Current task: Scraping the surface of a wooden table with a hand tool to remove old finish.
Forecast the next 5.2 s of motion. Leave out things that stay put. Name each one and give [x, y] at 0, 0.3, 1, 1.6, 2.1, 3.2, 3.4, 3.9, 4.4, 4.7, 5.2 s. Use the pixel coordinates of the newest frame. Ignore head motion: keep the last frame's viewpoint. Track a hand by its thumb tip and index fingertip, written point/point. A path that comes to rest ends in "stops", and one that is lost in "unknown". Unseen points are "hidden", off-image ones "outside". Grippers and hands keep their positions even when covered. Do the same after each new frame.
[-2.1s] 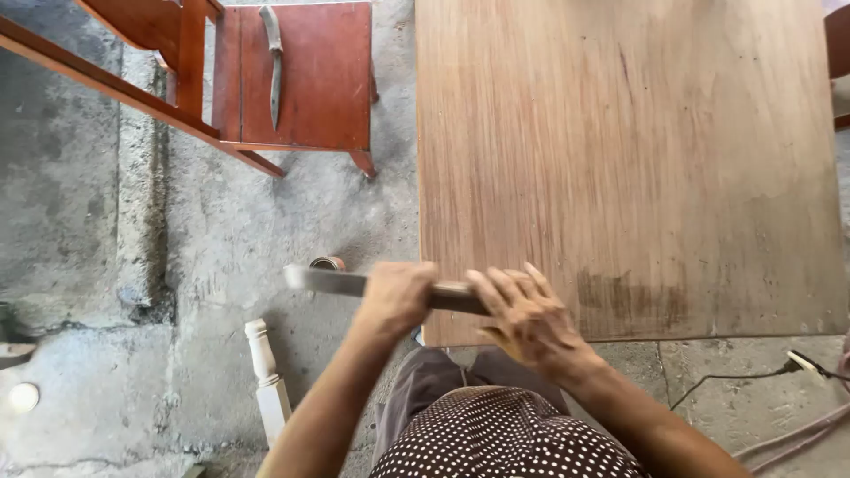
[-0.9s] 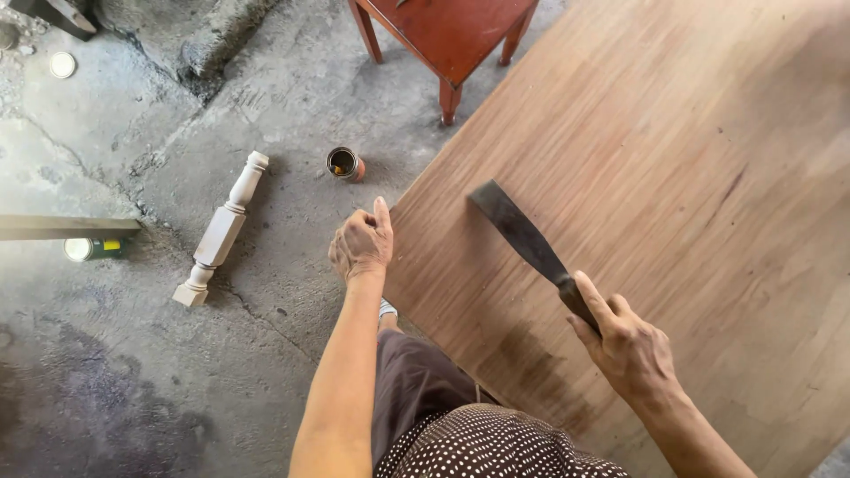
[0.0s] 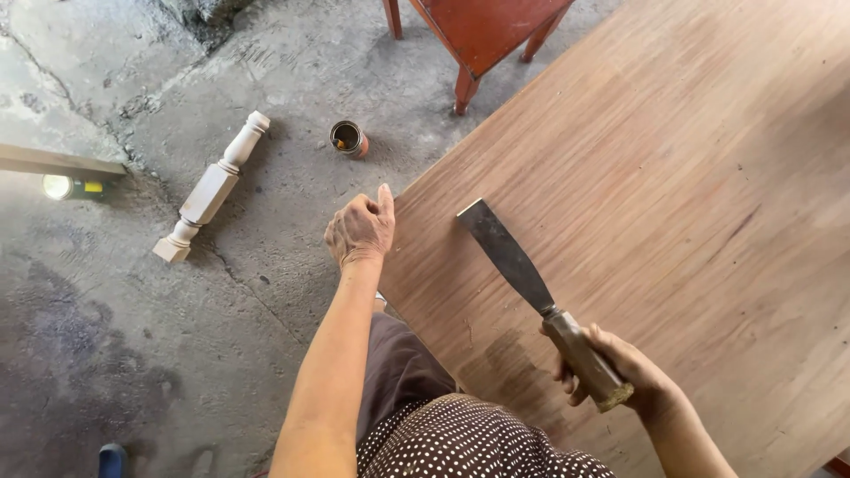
long dark-bladed scraper with wooden handle: [535, 295] [534, 286] [550, 259] [552, 249] [551, 237] [578, 236] [579, 227] [596, 233] [594, 214] [592, 201] [575, 206]
left hand: [385, 188]/[378, 215] [382, 189]/[378, 218] [384, 189]/[378, 216] [382, 192]/[378, 219] [382, 194]/[378, 222] [380, 197]/[376, 225] [379, 201]/[376, 229] [378, 201]/[373, 227] [379, 202]/[372, 226] [376, 201]/[371, 226] [371, 200]/[369, 229]
right hand: [592, 332]/[551, 329] [563, 348]/[570, 295] [565, 321]/[574, 273] [568, 309]/[575, 262] [562, 299]/[572, 252] [584, 295]/[601, 249] [581, 287]/[601, 241] [594, 287]/[616, 241] [591, 274]/[614, 230] [579, 259]/[609, 219] [555, 256]/[593, 218]

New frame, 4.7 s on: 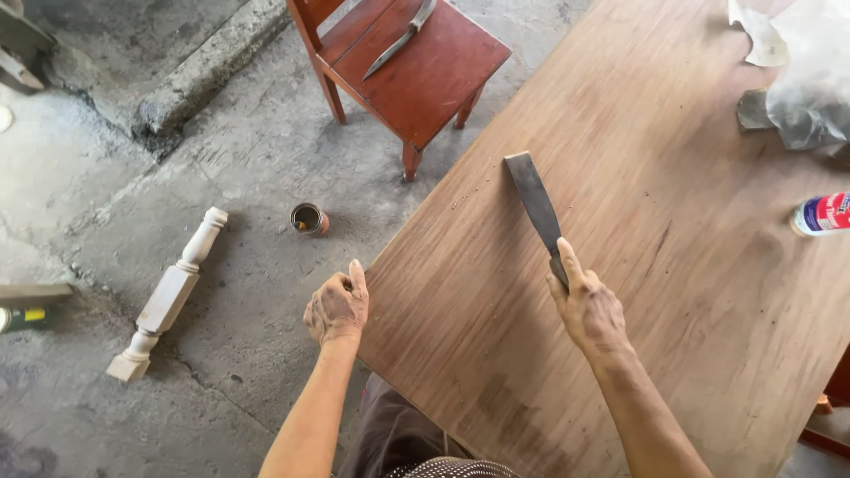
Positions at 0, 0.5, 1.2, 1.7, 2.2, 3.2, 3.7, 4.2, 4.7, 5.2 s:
long dark-bladed scraper with wooden handle: [549, 230] [534, 237] [514, 277] [515, 232] [508, 265] [509, 254] [548, 268] [555, 251] [553, 311] [579, 300]
right hand: [549, 283]/[567, 243] [527, 284]/[552, 244] [502, 333]/[524, 293] [509, 279]/[532, 244] [507, 316]/[525, 278] [511, 308]/[526, 266] [537, 321]/[560, 284] [545, 302]/[567, 264] [543, 370]/[565, 330] [565, 354]/[591, 317]

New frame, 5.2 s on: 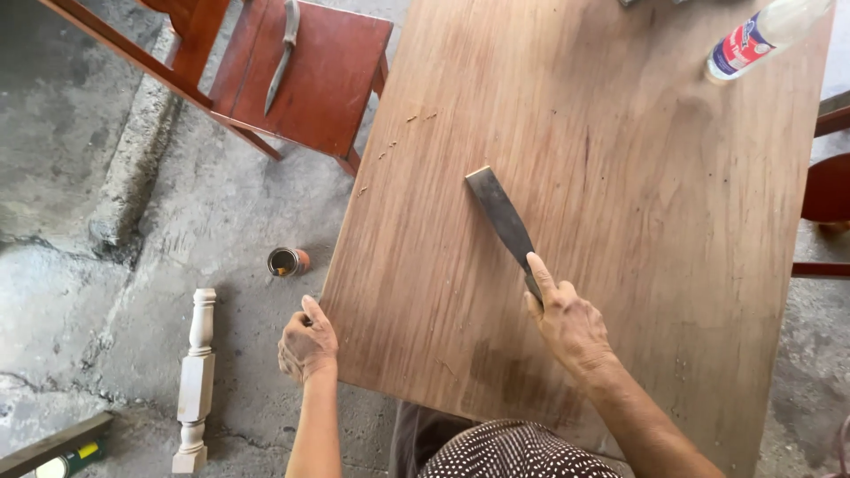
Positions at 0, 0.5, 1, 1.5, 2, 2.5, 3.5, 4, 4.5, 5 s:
long dark-bladed scraper with wooden handle: [518, 243] [524, 257] [540, 307] [537, 264] [544, 269] [546, 257] [521, 259] [512, 240] [515, 302] [501, 295]
right hand: [528, 298]/[536, 253] [536, 316]/[540, 269] [558, 354]/[558, 306] [551, 319]/[556, 274] [554, 320]/[561, 275] [554, 310]/[562, 266] [532, 313]/[537, 268] [523, 287]/[528, 242] [534, 360]/[534, 312] [522, 349]/[519, 302]

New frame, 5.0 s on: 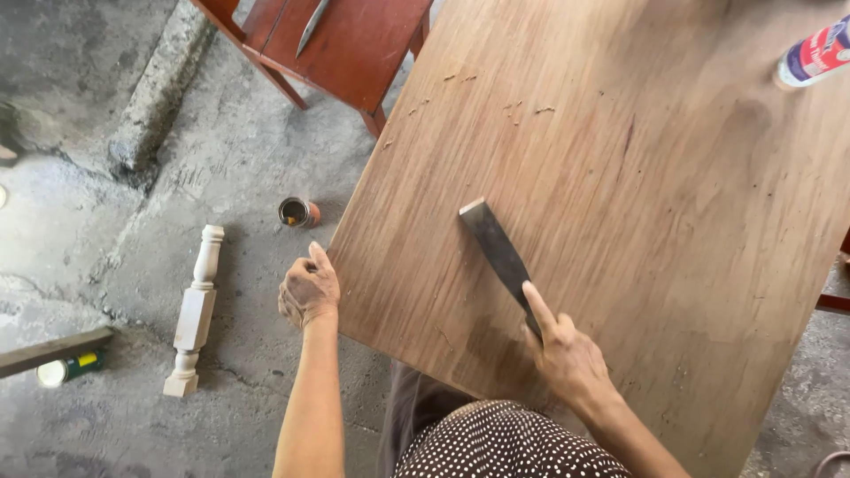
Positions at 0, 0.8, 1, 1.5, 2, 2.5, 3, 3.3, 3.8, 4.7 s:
long dark-bladed scraper with wooden handle: [513, 275] [498, 243] [503, 233] [498, 273] [487, 261] [488, 258] [474, 217] [487, 279] [451, 275] [454, 292]
right hand: [524, 330]/[530, 284] [510, 300]/[516, 253] [510, 285]/[520, 238] [512, 332]/[516, 281] [502, 318]/[505, 269] [499, 313]/[505, 264] [485, 272]/[492, 226] [504, 340]/[507, 286] [477, 330]/[471, 281] [481, 343]/[472, 294]

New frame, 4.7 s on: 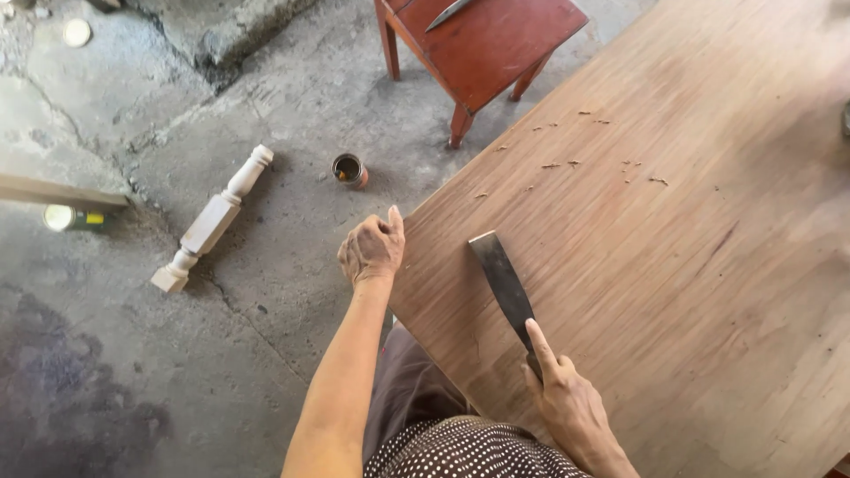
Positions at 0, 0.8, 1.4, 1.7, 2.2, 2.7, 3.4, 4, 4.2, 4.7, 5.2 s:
long dark-bladed scraper with wooden handle: [517, 307] [517, 303] [528, 299] [526, 327] [515, 300] [511, 305] [533, 325] [522, 285] [529, 305] [512, 266] [496, 292]
left hand: [393, 210]/[387, 234] [395, 211]/[389, 237] [386, 217]/[381, 236] [367, 240]/[373, 253] [365, 243]/[371, 253] [365, 242]/[370, 254] [367, 242]/[373, 254] [370, 243]/[374, 254] [371, 241]/[374, 252] [371, 242]/[375, 253] [373, 244]/[355, 251]
right hand: [522, 365]/[533, 317] [523, 361]/[534, 311] [533, 359]/[553, 304] [542, 383]/[549, 337] [532, 352]/[538, 308] [520, 355]/[528, 310] [536, 380]/[550, 336] [525, 339]/[540, 295] [528, 355]/[544, 310] [515, 318]/[531, 275] [503, 345]/[514, 300]

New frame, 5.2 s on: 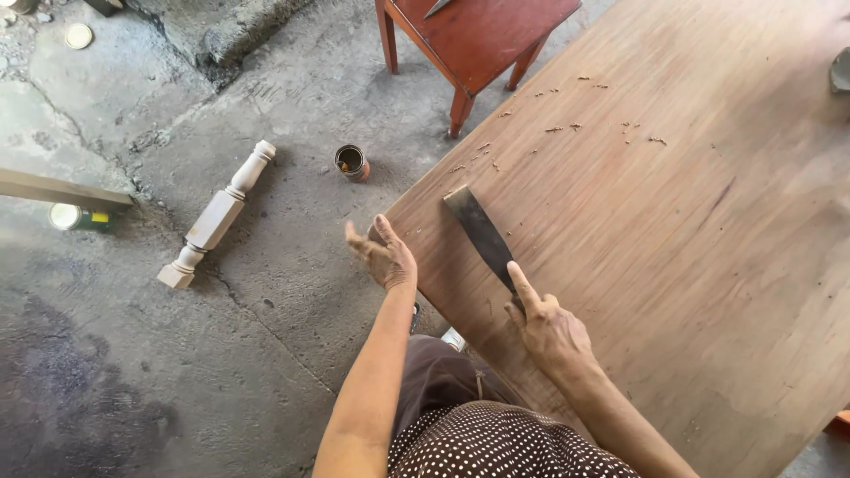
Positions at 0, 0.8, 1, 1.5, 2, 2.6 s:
long dark-bladed scraper with wooden handle: [498, 256] [477, 292] [466, 277] [450, 302] stops
left hand: [374, 218]/[356, 228] [383, 208]/[385, 211] [375, 204]/[391, 208] [383, 235]/[360, 221] [473, 332]/[402, 289] [479, 331]/[432, 287]
right hand: [507, 307]/[516, 263] [485, 344]/[496, 298] [476, 333]/[486, 286] [455, 356]/[470, 309] [469, 352]/[475, 304] [472, 345]/[468, 296]

